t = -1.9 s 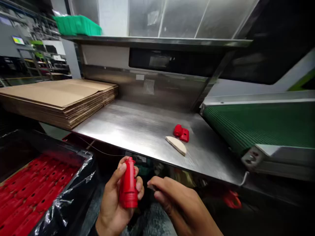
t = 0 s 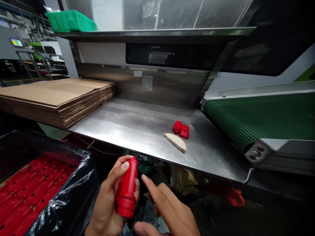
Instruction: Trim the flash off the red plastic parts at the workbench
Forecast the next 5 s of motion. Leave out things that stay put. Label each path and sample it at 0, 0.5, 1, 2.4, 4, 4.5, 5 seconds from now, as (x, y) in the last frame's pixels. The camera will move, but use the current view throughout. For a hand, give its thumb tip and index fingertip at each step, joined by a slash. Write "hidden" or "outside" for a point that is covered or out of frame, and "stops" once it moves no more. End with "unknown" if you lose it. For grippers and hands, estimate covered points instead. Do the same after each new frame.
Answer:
red plastic part: (127, 187) (121, 187) (115, 185) (138, 187) (124, 207) (116, 202) (107, 182)
slim trimming knife: hidden (157, 204) (162, 218) (142, 128) stops
beige half-round pad: (176, 142) (176, 142) (176, 142) (172, 138) hidden hidden (159, 164)
left hand: (129, 162)/(129, 157) (121, 162)/(123, 153) (121, 166)/(113, 151) (139, 179)/(133, 158) (113, 183)/(125, 169) (104, 183)/(129, 172) (86, 161)/(113, 149)
right hand: (133, 234)/(143, 178) (135, 201)/(134, 198) (134, 204)/(128, 199) (173, 138)/(176, 133) unknown

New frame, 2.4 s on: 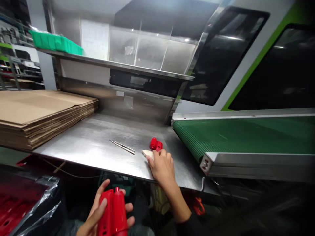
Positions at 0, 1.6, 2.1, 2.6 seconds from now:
red plastic part: (113, 213) outside outside (78, 214)
beige half-round pad: (148, 155) hidden hidden (132, 184)
left hand: (115, 204)/(110, 180) (85, 214)/(101, 194) (75, 215)/(105, 197) (55, 192)/(89, 172)

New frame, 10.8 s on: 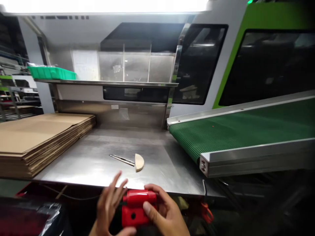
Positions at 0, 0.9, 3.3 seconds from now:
red plastic part: (139, 207) (86, 234) outside
slim trimming knife: (123, 159) (108, 152) hidden
left hand: (132, 220)/(110, 179) (80, 207)/(88, 196) (99, 211)/(106, 196)
right hand: (145, 200)/(144, 187) (109, 155)/(110, 151) unknown

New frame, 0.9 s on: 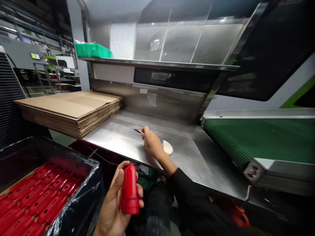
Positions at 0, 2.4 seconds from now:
red plastic part: (130, 190) (143, 201)
left hand: (125, 170)/(128, 163) (144, 178)/(146, 168)

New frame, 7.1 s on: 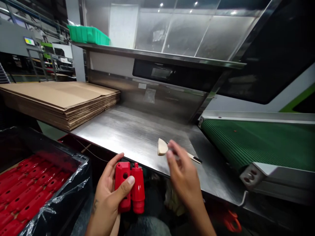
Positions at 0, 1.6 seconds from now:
red plastic part: (130, 187) (136, 191)
left hand: (135, 171)/(124, 154) (139, 195)/(143, 165)
right hand: (166, 153)/(167, 143) (158, 142)/(162, 141)

